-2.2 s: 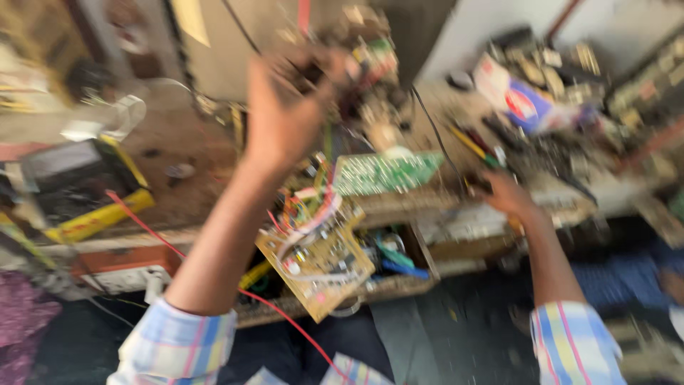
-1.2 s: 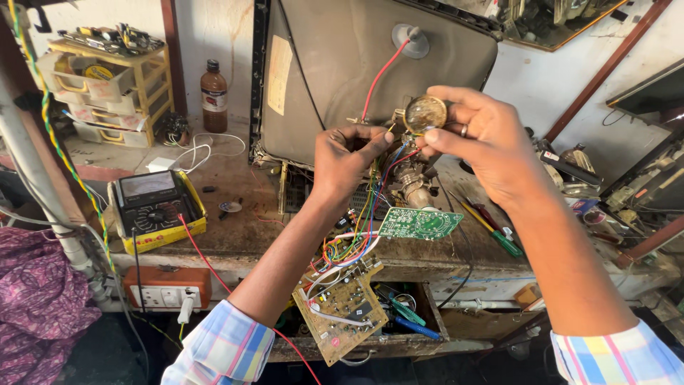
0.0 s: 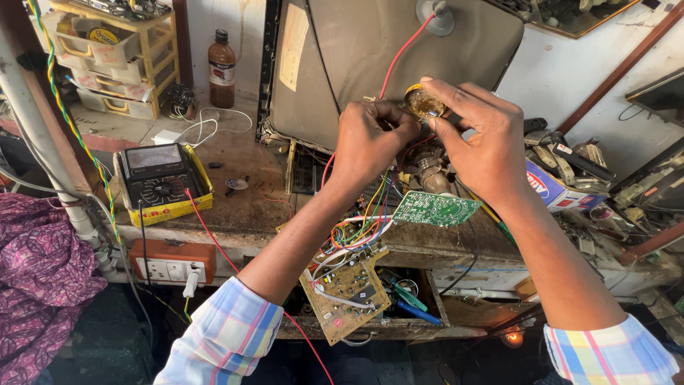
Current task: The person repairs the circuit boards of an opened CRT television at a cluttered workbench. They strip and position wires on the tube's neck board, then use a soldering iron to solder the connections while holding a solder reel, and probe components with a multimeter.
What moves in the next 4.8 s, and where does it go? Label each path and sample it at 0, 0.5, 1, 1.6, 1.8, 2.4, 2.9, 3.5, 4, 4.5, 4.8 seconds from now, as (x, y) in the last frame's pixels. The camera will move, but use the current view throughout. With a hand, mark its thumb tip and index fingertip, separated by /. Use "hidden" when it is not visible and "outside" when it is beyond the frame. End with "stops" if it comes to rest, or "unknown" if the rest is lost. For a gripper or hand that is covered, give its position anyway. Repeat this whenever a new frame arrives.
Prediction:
small round yellow flux tin: (424, 102) (427, 103) (427, 104) (429, 102) (446, 94) (470, 248) (449, 248) stops
green solder reel: hidden hidden hidden hidden hidden hidden hidden hidden (283, 287) (266, 275) (267, 275)
yellow wire: (375, 198) (376, 198) (376, 197) (376, 196) (377, 197) (397, 165) (369, 173) stops
left hand: (411, 127)/(407, 131) (412, 128)/(411, 130) (414, 130)/(411, 133) (416, 132)/(412, 137) (416, 131)/(412, 134) (359, 136)/(351, 131) (263, 219)/(256, 216) (285, 297)/(293, 290) (286, 286)/(282, 281) (274, 279)/(265, 278) (274, 281)/(269, 267)
right hand: (433, 120)/(425, 75) (435, 123)/(428, 76) (435, 123)/(427, 78) (437, 124)/(432, 77) (446, 120)/(459, 70) (454, 244)/(461, 236) (455, 253)/(462, 253) (543, 276)/(541, 279) (601, 260)/(594, 264) (609, 264)/(606, 271) (614, 265)/(605, 270)

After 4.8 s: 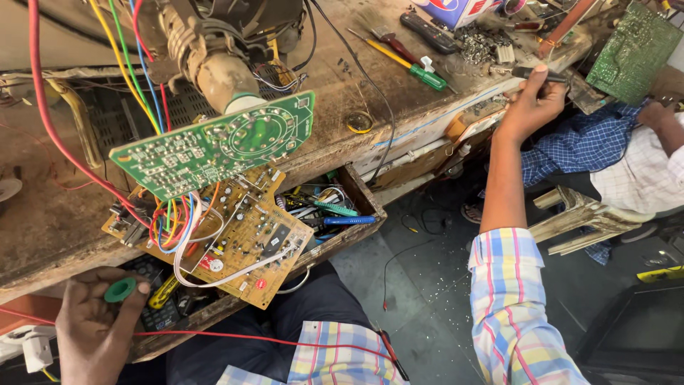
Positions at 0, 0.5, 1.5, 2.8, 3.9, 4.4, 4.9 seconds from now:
green solder reel: (120, 290) (125, 296) (122, 297) (107, 296) outside (8, 13) (23, 14)
black-handled soldering iron: (529, 73) (546, 108) (474, 114) (451, 118) hidden hidden hidden
yellow wire: (121, 66) (121, 66) (121, 66) (121, 66) (121, 66) (190, 84) (194, 89)
left hand: (137, 290)/(119, 277) (150, 289)/(132, 284) (149, 288)/(145, 283) (138, 284)/(136, 287) (61, 64)/(84, 66) (96, 24)/(113, 26) (108, 26)/(117, 34)
right hand: (550, 62)/(540, 72) (581, 98)/(559, 107) (498, 108)/(492, 115) (480, 110)/(477, 113) (562, 45)/(513, 69) outside outside/(394, 17)

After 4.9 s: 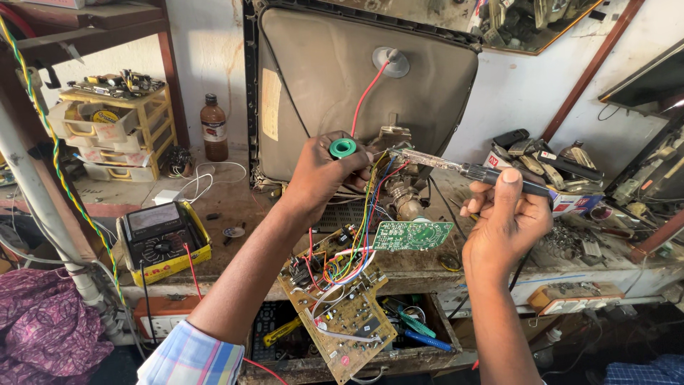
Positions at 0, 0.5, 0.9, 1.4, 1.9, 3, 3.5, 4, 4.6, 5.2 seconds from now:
green solder reel: (342, 148) (340, 150) (339, 150) (339, 151) (341, 152) (344, 167) (351, 162) (357, 161) stops
black-handled soldering iron: (478, 173) (474, 176) (472, 177) (470, 179) (470, 180) (467, 182) (477, 186) (486, 192) (477, 195) (476, 199)
yellow wire: (368, 192) (365, 195) (364, 196) (363, 199) (363, 200) (363, 204) (363, 206) (364, 208) (365, 211) (365, 216)
left hand: (368, 157)/(367, 160) (365, 158)/(364, 158) (364, 159)/(362, 158) (364, 161)/(362, 159) (366, 160)/(363, 160) (376, 168)/(369, 163) (379, 163)/(374, 160) (384, 164)/(379, 161) stops
right hand: (512, 172)/(499, 178) (508, 175)/(494, 180) (506, 177)/(492, 182) (505, 180)/(490, 186) (504, 180)/(489, 186) (504, 182)/(487, 187) (511, 191)/(498, 187) (510, 200)/(510, 189) (494, 209)/(497, 198) (492, 211)/(494, 201)

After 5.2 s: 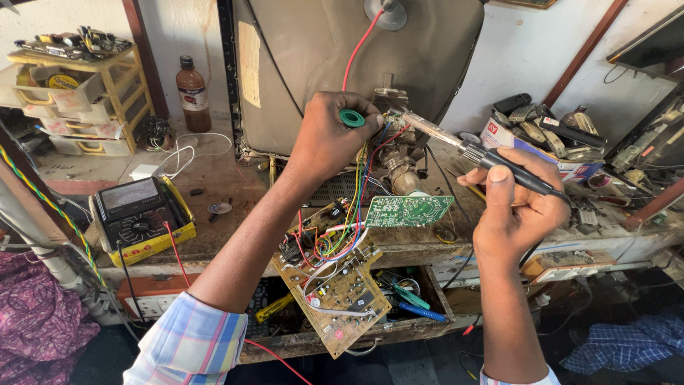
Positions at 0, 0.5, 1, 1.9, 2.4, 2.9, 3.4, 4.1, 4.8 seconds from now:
green solder reel: (352, 118) (353, 119) (353, 120) (350, 125) (348, 126) (346, 129) (349, 132) (354, 129) (353, 129)
black-handled soldering iron: (481, 156) (478, 158) (478, 158) (473, 166) (481, 170) (532, 200) (565, 259) (555, 289) (547, 288)
yellow wire: (357, 180) (358, 185) (358, 187) (357, 192) (356, 191) (357, 186) (359, 185) (366, 176) (369, 173)
left hand: (378, 120)/(372, 120) (378, 122)/(373, 120) (378, 124)/(372, 125) (377, 131)/(371, 129) (375, 131)/(370, 131) (378, 134)/(371, 136) (380, 137)/(375, 139) (388, 135)/(381, 134) (386, 136)/(379, 135)
right hand: (499, 169)/(502, 158) (501, 171)/(508, 159) (500, 172)/(504, 160) (496, 181)/(502, 168) (505, 187)/(511, 174) (558, 217)/(558, 207) (582, 276)/(580, 270) (581, 299)/(563, 288) (573, 291)/(540, 280)

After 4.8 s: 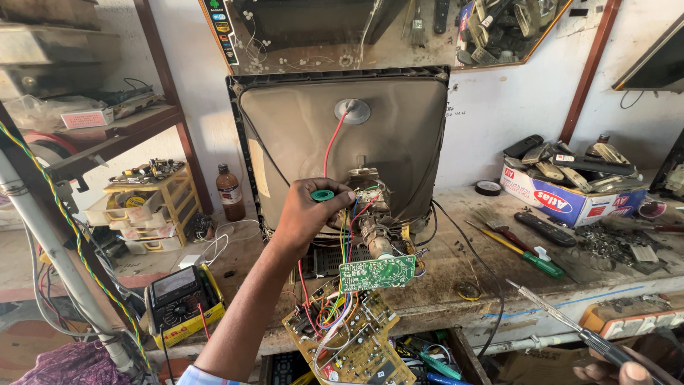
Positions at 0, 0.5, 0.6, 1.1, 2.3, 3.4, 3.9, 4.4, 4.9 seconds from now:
green solder reel: (323, 195) (322, 196) (321, 196) (320, 198) (304, 185) (362, 173) stops
black-handled soldering iron: (596, 341) (597, 342) (597, 343) (600, 344) (593, 318) (459, 213) stops
left hand: (352, 196)/(349, 196) (352, 197)/(349, 196) (352, 197)/(349, 196) (351, 201)/(349, 197) (338, 187)/(336, 179) (368, 189)/(364, 180) stops
right hand: (626, 342)/(589, 332) (626, 348)/(591, 342) (627, 348)/(591, 343) (630, 345)/(596, 341) (625, 340)/(603, 331) (486, 223)/(477, 213) (484, 225)/(480, 212) (483, 225)/(479, 213) (481, 226)/(476, 218)

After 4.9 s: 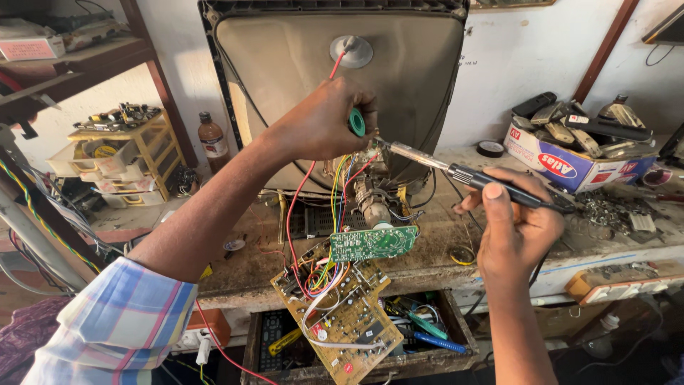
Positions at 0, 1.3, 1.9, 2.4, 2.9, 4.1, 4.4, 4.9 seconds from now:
green solder reel: (357, 123) (357, 112) (287, 100) (257, 123) (345, 101) hidden hidden (127, 343)
black-handled soldering iron: (467, 175) (483, 166) (481, 167) (472, 160) (489, 160) outside outside (627, 250)
left hand: (363, 140)/(358, 131) (363, 132)/(357, 119) (326, 117)/(316, 107) (301, 135)/(294, 125) (357, 119)/(363, 110) unknown
right hand: (493, 187)/(487, 178) (518, 174)/(508, 170) (512, 174)/(504, 165) (503, 163)/(492, 154) (524, 162)/(509, 158) outside outside (620, 236)/(616, 242)

